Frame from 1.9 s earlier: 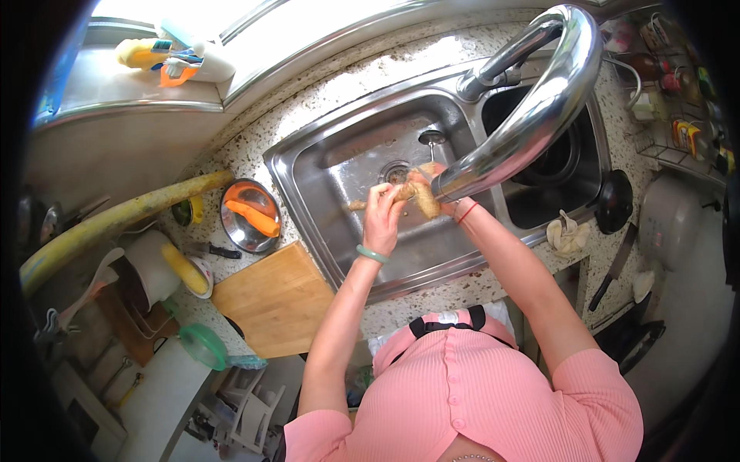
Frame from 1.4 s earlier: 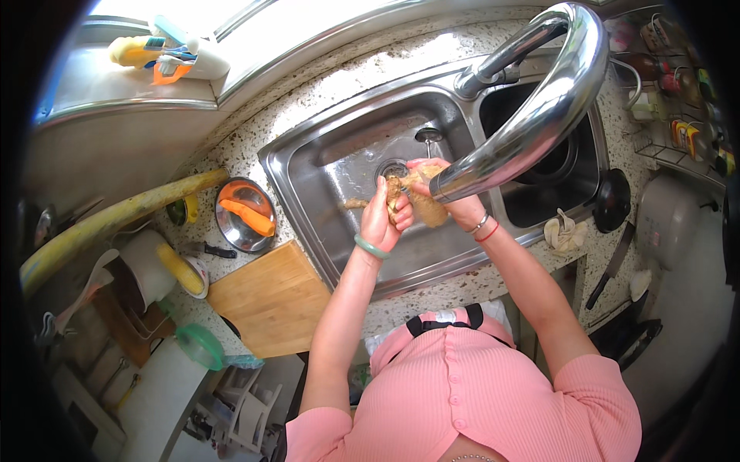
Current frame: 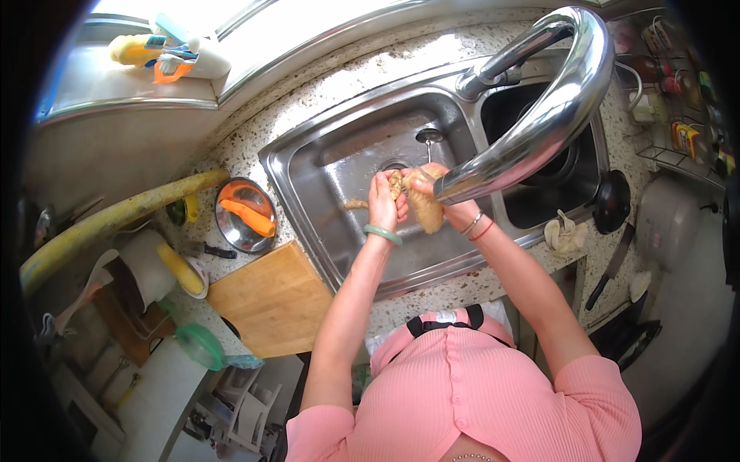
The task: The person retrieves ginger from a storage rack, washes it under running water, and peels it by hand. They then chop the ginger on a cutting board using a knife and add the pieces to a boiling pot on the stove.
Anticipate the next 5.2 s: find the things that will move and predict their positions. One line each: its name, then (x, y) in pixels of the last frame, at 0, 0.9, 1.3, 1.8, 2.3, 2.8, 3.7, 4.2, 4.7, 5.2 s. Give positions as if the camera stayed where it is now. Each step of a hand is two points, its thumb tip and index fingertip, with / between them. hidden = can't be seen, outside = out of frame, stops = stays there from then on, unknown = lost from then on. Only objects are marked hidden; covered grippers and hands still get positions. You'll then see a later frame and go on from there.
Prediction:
knobby ginger piece: (395, 185) (404, 183) (404, 175) (402, 181) (401, 184) (401, 178) (400, 168) (402, 179) (405, 186) (405, 165)
yellow scrubbing cloth: (424, 200) (418, 179) (419, 194) (425, 191) (416, 188) (408, 170) (435, 176) (417, 175) (422, 174) (438, 182)
left hand: (379, 172)/(397, 172) (390, 174)/(403, 172) (392, 171)/(399, 165) (391, 173)/(403, 169) (388, 176)/(396, 172) (385, 175)/(389, 180) (414, 175)/(413, 173) (412, 190)/(406, 179) (411, 195)/(402, 180) (393, 155)/(416, 152)
right hand: (412, 183)/(412, 175) (408, 167)/(415, 159) (410, 182)/(414, 171) (415, 171)/(416, 165) (408, 164)/(410, 162) (397, 170)/(404, 162) (428, 178)/(426, 164) (405, 162)/(413, 159) (408, 167)/(415, 163) (429, 181)/(432, 171)

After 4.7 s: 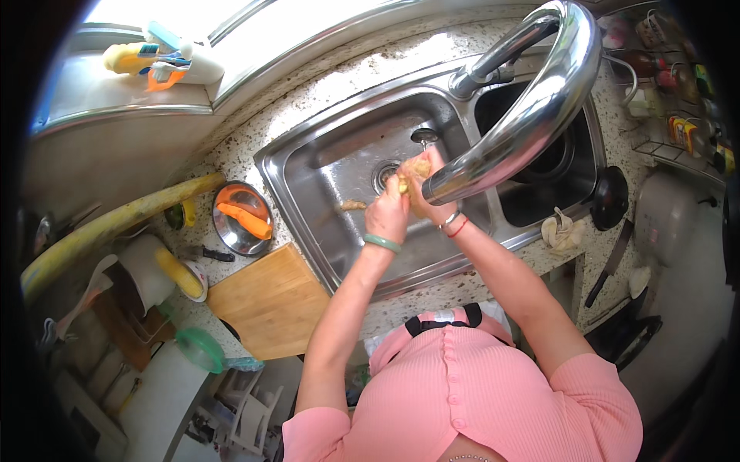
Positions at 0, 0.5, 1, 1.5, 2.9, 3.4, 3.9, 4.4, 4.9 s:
knobby ginger piece: (401, 186) (401, 165) (380, 167) (398, 195) (401, 188) (396, 188) (396, 190) (397, 188) (391, 185)
yellow scrubbing cloth: (417, 173) (434, 182) (425, 182) (415, 170) (415, 196) (423, 187) (412, 195) (411, 194) (413, 179)
left hand: (407, 195)/(398, 180) (388, 155)/(411, 152) (382, 161)/(388, 154) (385, 171)/(403, 172) (385, 170)/(407, 184) (380, 166)/(402, 193) (384, 169)/(394, 185) (376, 165)/(402, 185) (370, 165)/(397, 193)
right hand: (403, 167)/(411, 163) (425, 181)/(428, 170) (418, 173)/(420, 162) (404, 171)/(410, 163) (407, 194)/(409, 181) (414, 177)/(416, 170) (404, 176)/(405, 168) (402, 192)/(404, 175) (401, 164)/(405, 152)

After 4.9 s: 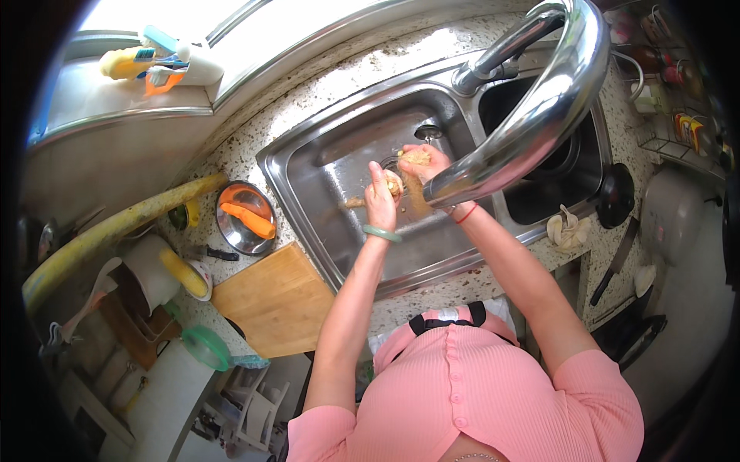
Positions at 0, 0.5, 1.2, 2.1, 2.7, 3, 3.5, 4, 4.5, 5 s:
yellow scrubbing cloth: (415, 177) (402, 198) (412, 185) (407, 164) (409, 173) (422, 172) (409, 179) (415, 179) (424, 172) (420, 178)
left hand: (371, 164)/(399, 191) (379, 169)/(391, 178) (382, 164)/(393, 172) (380, 170)/(404, 183) (378, 163)/(400, 169) (385, 168)/(406, 177) (383, 170)/(393, 180) (384, 159)/(404, 158) (392, 155)/(408, 150) (392, 160)/(410, 153)
right hand: (403, 162)/(406, 150) (389, 181)/(393, 179) (397, 178)/(406, 173) (396, 164)/(407, 158) (397, 176)/(402, 168) (410, 162)/(415, 157) (396, 170)/(404, 164) (401, 179)/(408, 171) (413, 163)/(417, 157) (406, 171)/(414, 166)

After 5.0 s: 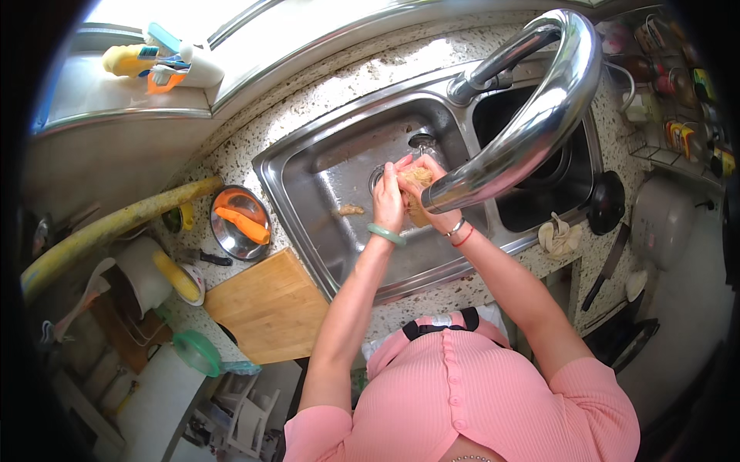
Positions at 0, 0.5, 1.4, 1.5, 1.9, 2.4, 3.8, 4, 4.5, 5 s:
knobby ginger piece: (400, 185) (401, 188) (388, 195) (386, 198) (367, 209) hidden (349, 235) (341, 239) (356, 232) (383, 229)
yellow scrubbing cloth: (416, 185) (432, 180) (424, 175) (423, 171) (417, 151) (406, 142) (398, 225) (372, 173) (396, 180) (400, 176)
small steel ladle: (421, 143) (421, 143) (421, 143) (421, 143) (421, 143) (385, 213) (330, 191) (310, 182) (321, 181) (351, 185)
left hand: (389, 167)/(406, 161) (389, 161)/(403, 158) (383, 174)/(386, 173) (380, 178)/(383, 177) (373, 203)/(369, 202) (382, 220)/(377, 214) (363, 232)/(361, 230) (355, 230)/(353, 226) (368, 225)/(362, 220) (394, 228)/(386, 213)
right hand: (402, 178)/(410, 173) (425, 172)/(428, 161) (415, 162)/(424, 148) (413, 157)/(423, 142) (407, 148)/(419, 143) (409, 151)/(411, 131) (405, 222)/(394, 219) (384, 175)/(374, 164) (398, 188)/(392, 172) (406, 175)/(406, 167)

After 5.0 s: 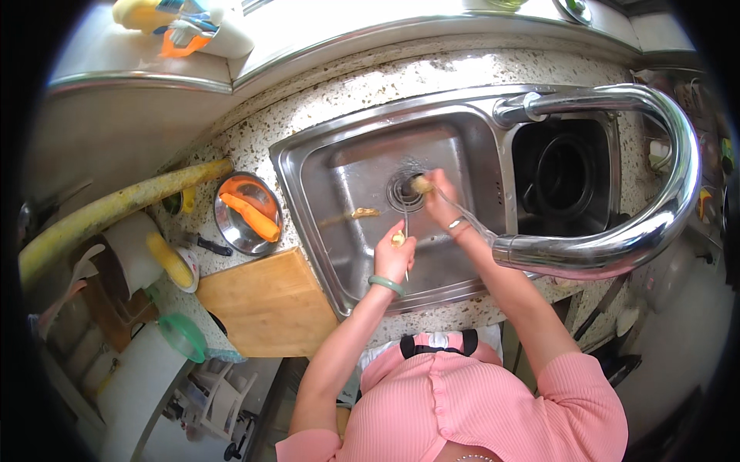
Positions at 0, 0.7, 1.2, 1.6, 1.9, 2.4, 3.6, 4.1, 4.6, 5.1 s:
knobby ginger piece: (398, 239) (406, 243) (440, 197) (456, 193) (433, 195) (387, 200) (365, 268) (366, 266) (342, 268) (363, 252)
slender ginger piece: (364, 213) (364, 213) (364, 213) (364, 213) (364, 213) hidden (388, 270) (388, 268) (367, 268) (387, 253)
yellow scrubbing cloth: (421, 185) (448, 186) (449, 196) (451, 205) (420, 181) (393, 239) (355, 204) (393, 223) (349, 208) (414, 241)
small steel ladle: (406, 211) (417, 193) (437, 158) (436, 157) (416, 155) stops
left hand: (410, 240)/(403, 222) (414, 241)/(408, 220) (445, 195)/(438, 186) (456, 193)/(446, 189) (408, 201)/(405, 194) (385, 199)/(376, 197) (376, 253)/(381, 250) (376, 252)/(379, 248) (352, 254)/(357, 249) (375, 241)/(378, 235)
right hand: (428, 185)/(428, 177) (446, 189)/(451, 185) (437, 231)/(437, 220) (462, 217)/(468, 204) (439, 193)/(437, 177) (405, 234)/(398, 228) (368, 218)/(367, 206) (406, 229)/(399, 220) (366, 219)/(363, 204) (431, 240)/(423, 235)

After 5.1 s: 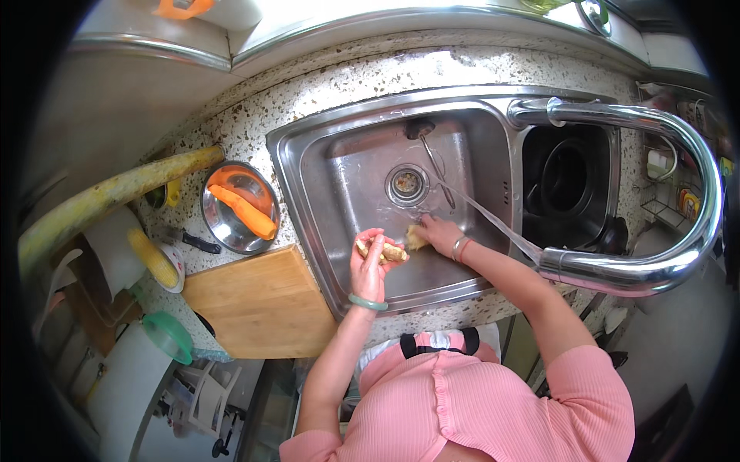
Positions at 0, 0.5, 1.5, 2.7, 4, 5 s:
knobby ginger piece: (364, 248) (387, 244) (414, 165) hidden (425, 193) hidden
slender ginger piece: (393, 252) (403, 245) (428, 180) hidden (438, 199) hidden
yellow scrubbing cloth: (415, 237) (453, 216) (468, 233) (468, 233) (468, 233) hidden
left hand: (378, 237)/(380, 231) (373, 223)/(394, 226) (431, 158)/(424, 154) (406, 191)/(401, 167) (412, 166)/(445, 174) (392, 196)/(400, 177)
right hand: (428, 235)/(420, 230) (451, 227)/(450, 219) (444, 157)/(432, 160) (446, 159)/(427, 159) (585, 109)/(583, 94) (450, 216)/(441, 207)

